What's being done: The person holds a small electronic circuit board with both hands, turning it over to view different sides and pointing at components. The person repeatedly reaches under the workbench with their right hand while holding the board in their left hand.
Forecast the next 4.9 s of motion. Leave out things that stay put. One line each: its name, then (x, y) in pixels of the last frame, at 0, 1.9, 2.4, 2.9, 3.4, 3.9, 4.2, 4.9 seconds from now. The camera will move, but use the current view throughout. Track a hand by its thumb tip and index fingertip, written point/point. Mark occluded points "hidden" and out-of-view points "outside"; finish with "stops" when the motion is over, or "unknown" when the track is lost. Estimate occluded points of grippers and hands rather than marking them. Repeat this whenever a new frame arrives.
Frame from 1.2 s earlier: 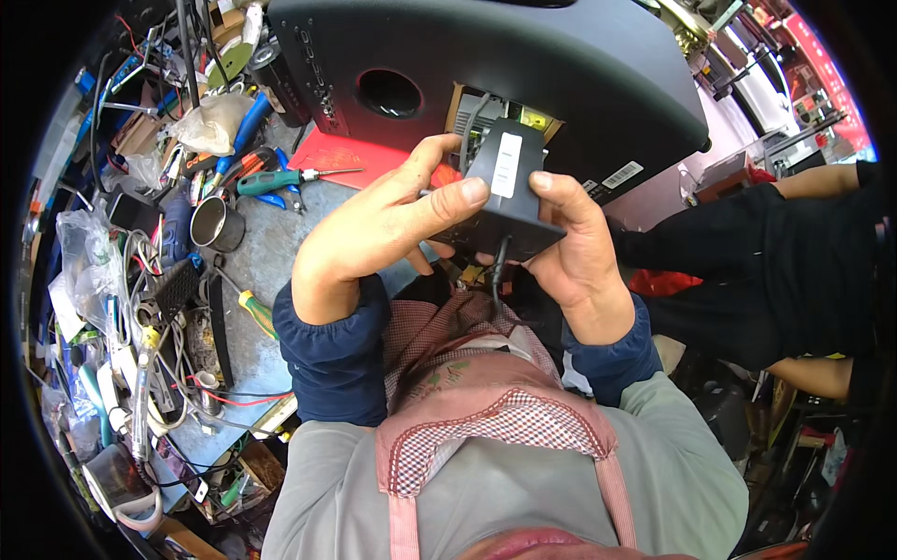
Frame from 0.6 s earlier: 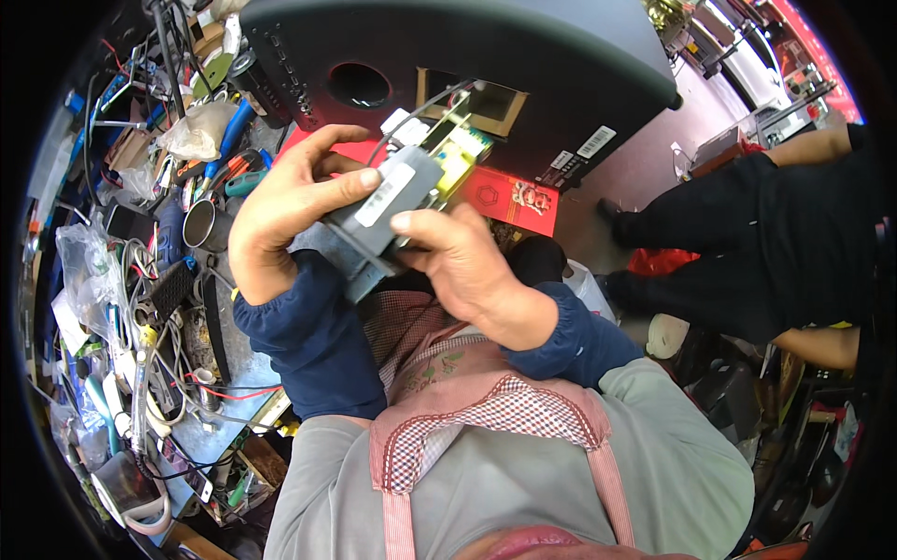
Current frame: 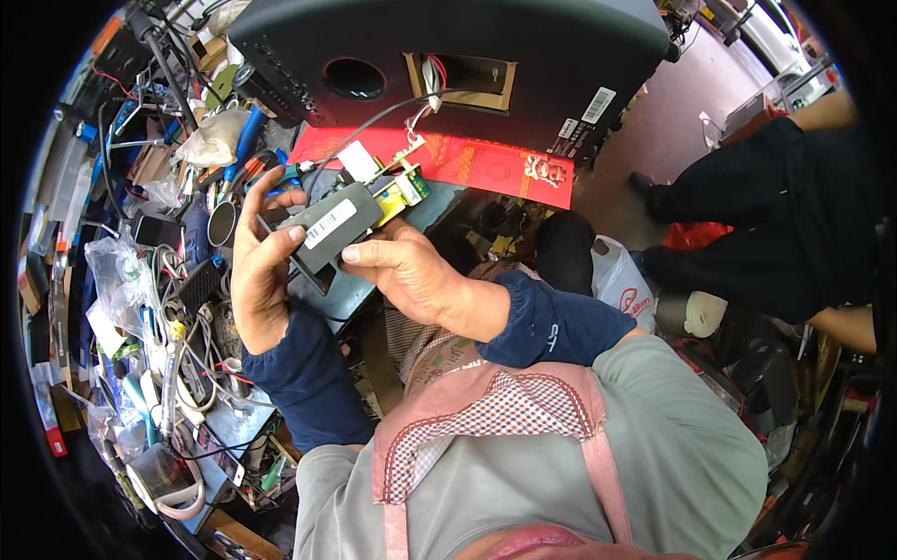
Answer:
circuit board module with black bracket: (353, 207) (356, 175) (350, 183) (357, 188) (344, 184) stops
yellow and green screwdriver: hidden hidden (312, 298) (264, 330) stops
left hand: (296, 235)/(283, 169) (334, 280)/(301, 201) (313, 313)/(299, 297) (364, 285)/(256, 243) (346, 239)/(276, 207) stops
right hand: (351, 251)/(336, 206) (397, 199)/(358, 158) (391, 207)/(356, 164) (399, 208)/(354, 166) (382, 197)/(345, 161) (375, 203)/(344, 159) (375, 206)/(344, 159) (365, 201)/(343, 157)

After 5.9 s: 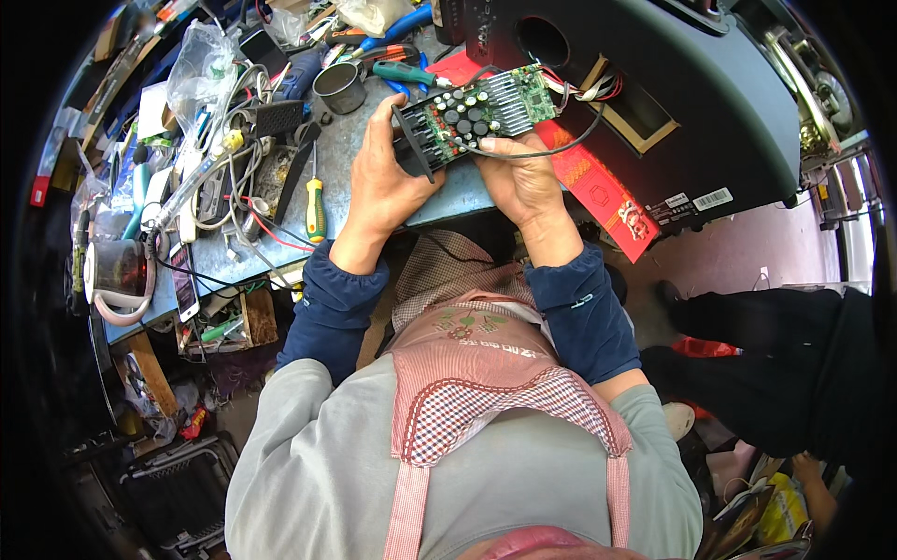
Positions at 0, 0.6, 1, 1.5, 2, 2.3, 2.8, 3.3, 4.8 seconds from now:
left hand: (440, 165)/(403, 94) (438, 166)/(400, 95) (441, 167)/(433, 106) (440, 168)/(443, 111) (459, 165)/(479, 103) (466, 157)/(493, 112) (454, 165)/(461, 149) (452, 175)/(460, 154) (438, 171)/(375, 98)

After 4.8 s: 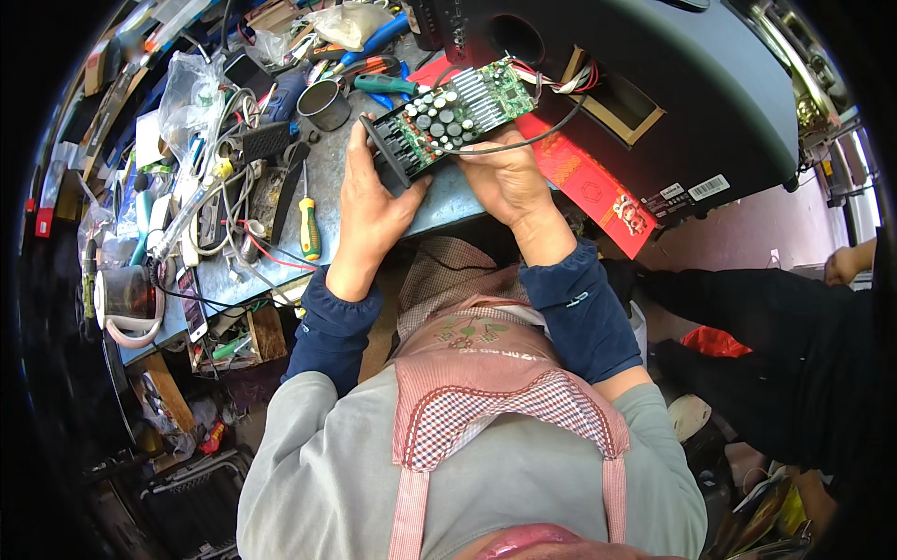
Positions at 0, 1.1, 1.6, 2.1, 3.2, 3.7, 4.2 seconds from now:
right hand: (462, 153)/(460, 100) (467, 146)/(462, 102) (465, 149)/(463, 100) (466, 149)/(461, 102) (465, 149)/(465, 102) (458, 151)/(469, 103) (459, 141)/(493, 94)

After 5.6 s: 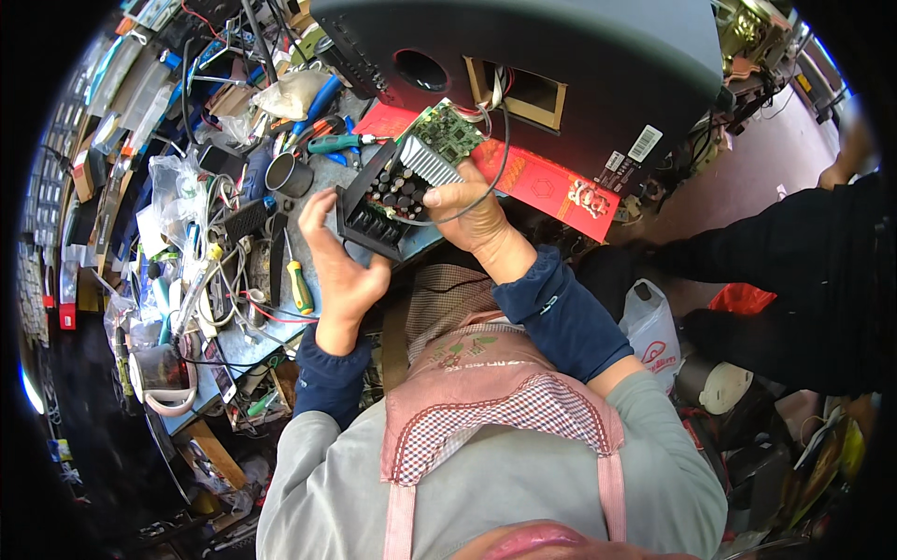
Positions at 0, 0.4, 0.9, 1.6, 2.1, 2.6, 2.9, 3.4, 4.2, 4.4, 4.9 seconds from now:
circuit board module with black bracket: (411, 179) (418, 181) (419, 180) (414, 179) (421, 175) (431, 173) stops
left hand: (368, 240)/(326, 195) (420, 149)/(398, 108) (408, 139)/(401, 111) (319, 107)/(321, 107) (418, 181)/(409, 134) (440, 182)/(411, 136) stops
right hand: (429, 202)/(410, 144) (426, 214)/(406, 142) (423, 215)/(403, 138) (442, 205)/(417, 156) (461, 203)/(418, 142) (471, 198)/(431, 138) stops

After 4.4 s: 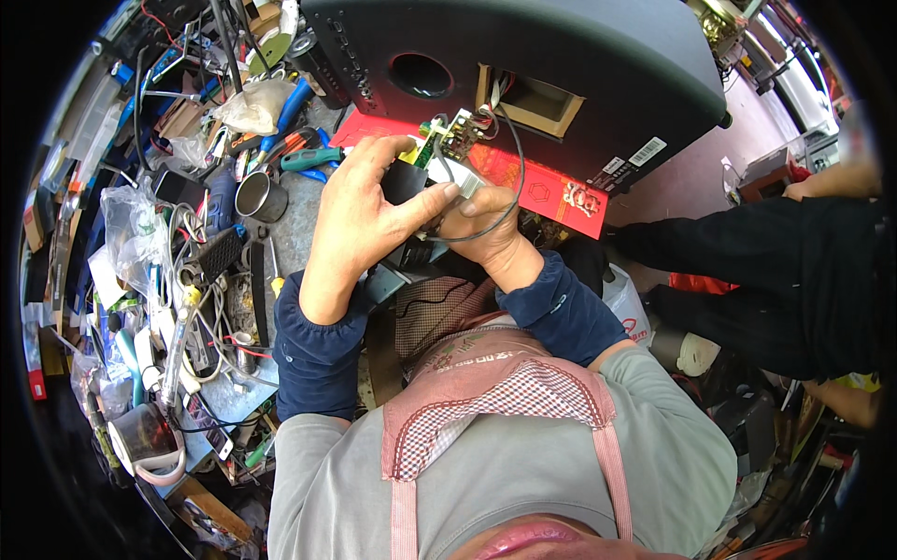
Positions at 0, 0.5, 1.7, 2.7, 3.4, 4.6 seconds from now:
circuit board module with black bracket: (429, 182) (429, 182) (427, 180) (411, 177) (403, 173) (399, 172)
left hand: (446, 192)/(411, 143) (448, 193)/(411, 145) (444, 187)/(412, 141) (389, 142)/(386, 132) (348, 121)/(355, 132) (347, 124)/(351, 132)
right hand: (476, 209)/(425, 147) (476, 208)/(423, 145) (474, 206)/(419, 153) (445, 194)/(417, 137) (441, 183)/(426, 131) (449, 171)/(425, 131)

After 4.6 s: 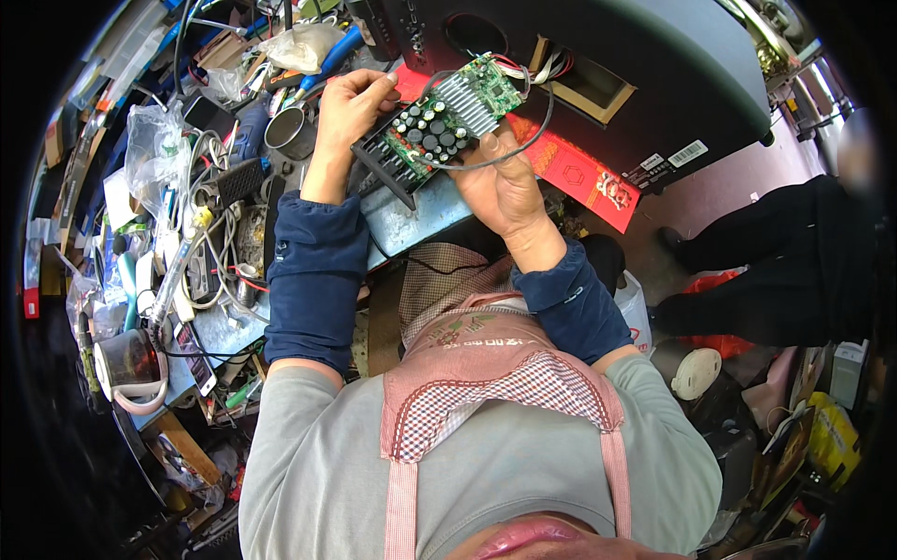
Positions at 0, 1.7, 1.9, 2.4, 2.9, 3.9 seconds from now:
left hand: (393, 76)/(395, 86) (385, 76)/(390, 87) (386, 75)/(390, 86) (343, 59)/(351, 65) (386, 179)/(287, 78) (365, 137)/(403, 148)
right hand: (489, 134)/(471, 94) (489, 133)/(470, 96) (483, 135)/(474, 95) (489, 132)/(470, 97) (477, 124)/(461, 97) (496, 163)/(491, 139)

